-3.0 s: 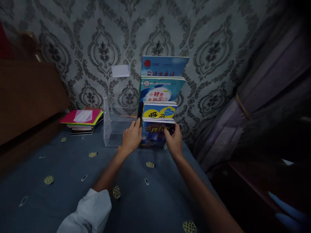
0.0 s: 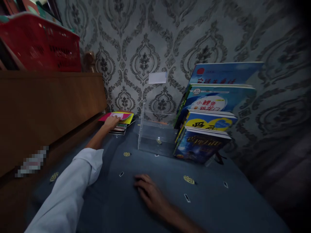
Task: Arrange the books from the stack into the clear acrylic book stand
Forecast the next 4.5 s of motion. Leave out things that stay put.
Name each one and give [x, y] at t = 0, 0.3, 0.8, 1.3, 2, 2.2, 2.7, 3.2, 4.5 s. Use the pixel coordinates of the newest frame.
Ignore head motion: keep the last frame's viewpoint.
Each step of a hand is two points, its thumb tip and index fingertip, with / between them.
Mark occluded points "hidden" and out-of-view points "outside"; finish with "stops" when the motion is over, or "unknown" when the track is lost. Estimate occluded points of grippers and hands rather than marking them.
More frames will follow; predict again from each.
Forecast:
pink picture book: [116, 117] [114, 129] [120, 158] [124, 174] [162, 204] [175, 212] [176, 212] [176, 211] [169, 200]
left hand: [117, 121]/[119, 120] [108, 140]/[111, 138] [108, 149]/[108, 145] [114, 158]/[114, 150] [151, 175]/[150, 163] [160, 179]/[161, 165] [160, 178]/[160, 165] [160, 177]/[160, 164] [177, 180]/[180, 169]
right hand: [140, 189]/[132, 188] [140, 184]/[133, 183] [142, 179]/[137, 177] [142, 182]/[138, 176] [169, 185]/[163, 178] [164, 186]/[155, 175] [172, 187]/[169, 172] [183, 188]/[179, 175] [185, 173]/[177, 161]

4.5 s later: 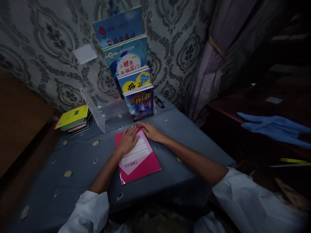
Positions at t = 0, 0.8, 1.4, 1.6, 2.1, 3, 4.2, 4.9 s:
pink picture book: [136, 153] [137, 151] [137, 152] [136, 153] [135, 151] [129, 147] [136, 143] [135, 143]
left hand: [138, 136]/[139, 128] [128, 139]/[129, 131] [128, 138]/[128, 131] [135, 136]/[138, 128] [149, 161]/[155, 151] [121, 142]/[122, 135] [121, 135]/[122, 129] [120, 153]/[123, 147]
right hand: [142, 128]/[135, 123] [138, 134]/[135, 127] [143, 128]/[135, 125] [143, 127]/[135, 124] [141, 130]/[135, 125] stops

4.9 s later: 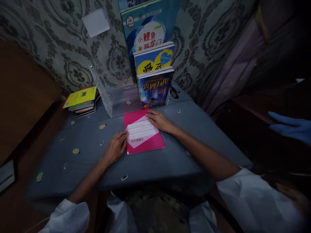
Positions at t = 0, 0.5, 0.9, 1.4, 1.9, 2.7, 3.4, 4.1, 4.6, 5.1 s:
pink picture book: [142, 131] [142, 130] [142, 131] [142, 132] [143, 131] [144, 133] [142, 131] [142, 131] [142, 133] [151, 164]
left hand: [127, 139]/[131, 134] [128, 159]/[134, 152] [134, 158]/[140, 151] [156, 154]/[163, 149] [141, 128]/[144, 125] [128, 124]/[130, 117] [121, 122]/[126, 113] [124, 124]/[130, 119] [125, 127]/[130, 121] [127, 149]/[133, 141]
right hand: [148, 119]/[144, 115] [148, 119]/[143, 115] [149, 119]/[143, 115] [149, 119]/[143, 115] [150, 120]/[145, 116] [148, 117]/[144, 113] [125, 132]/[122, 131] [139, 156]/[131, 143] [156, 156]/[151, 140] [180, 191]/[165, 181]

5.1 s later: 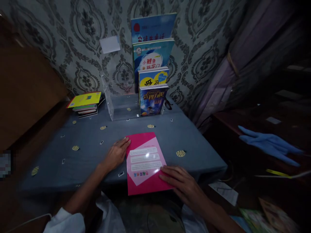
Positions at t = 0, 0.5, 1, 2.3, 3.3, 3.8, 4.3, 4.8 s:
pink picture book: [146, 161] [145, 156] [142, 128] [127, 140] [124, 135] [124, 135] [122, 137] [121, 143]
left hand: [126, 148]/[132, 141] [124, 155]/[130, 145] [124, 139]/[126, 139] [122, 132]/[122, 131] [138, 139]/[136, 140] [137, 137]/[137, 139] [139, 141]/[137, 140] [130, 167]/[130, 146]
right hand: [170, 184]/[158, 175] [173, 161]/[164, 150] [154, 135]/[150, 134] [141, 148]/[133, 146] [150, 122]/[145, 122] [150, 123]/[144, 122] [145, 131]/[141, 132] [138, 131]/[134, 129]

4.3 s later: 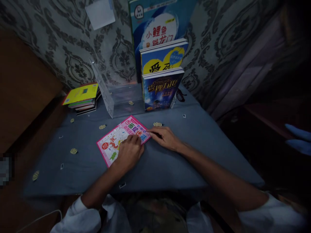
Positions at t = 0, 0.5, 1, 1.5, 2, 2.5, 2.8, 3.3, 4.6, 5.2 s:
pink picture book: [122, 140] [122, 147] [122, 139] [121, 137] [121, 137] [121, 137] [121, 138] [122, 138] stops
left hand: [142, 144]/[141, 142] [133, 176]/[132, 151] [129, 162]/[133, 151] [128, 159]/[132, 153] [126, 158]/[133, 154] [128, 159]/[132, 154] [130, 149]/[134, 141] [136, 125]/[136, 118] [136, 126]/[137, 118] [134, 127]/[136, 119]
right hand: [150, 133]/[144, 133] [142, 133]/[137, 129] [136, 126]/[131, 121] [135, 131]/[130, 129] [137, 143]/[130, 143] [136, 149]/[131, 150] [136, 149]/[131, 150] [136, 149]/[132, 150] [138, 144]/[132, 143] [138, 143]/[132, 138]

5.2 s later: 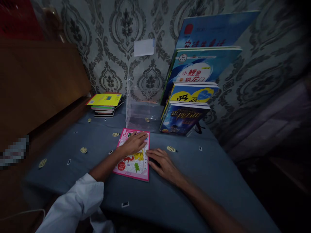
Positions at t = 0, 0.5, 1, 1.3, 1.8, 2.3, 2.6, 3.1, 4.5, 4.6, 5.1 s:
pink picture book: [133, 153] [132, 153] [143, 158] [152, 162] [153, 161] [153, 162] [153, 161] [153, 161] [149, 157] stops
left hand: [146, 143]/[150, 137] [125, 143]/[129, 136] [134, 148]/[137, 141] [148, 152]/[150, 144] [150, 150]/[151, 142] [150, 150]/[151, 142] [150, 150]/[151, 141] [151, 150]/[151, 141] [161, 142]/[165, 138] [160, 143]/[165, 138] [160, 193]/[168, 181]
right hand: [148, 162]/[142, 155] [148, 162]/[143, 154] [153, 154]/[150, 151] [156, 152]/[153, 146] [158, 150]/[157, 141] [158, 150]/[158, 141] [158, 150]/[157, 140] [167, 145]/[161, 137] [169, 142]/[165, 131] [168, 142]/[164, 132] [162, 144]/[161, 137]

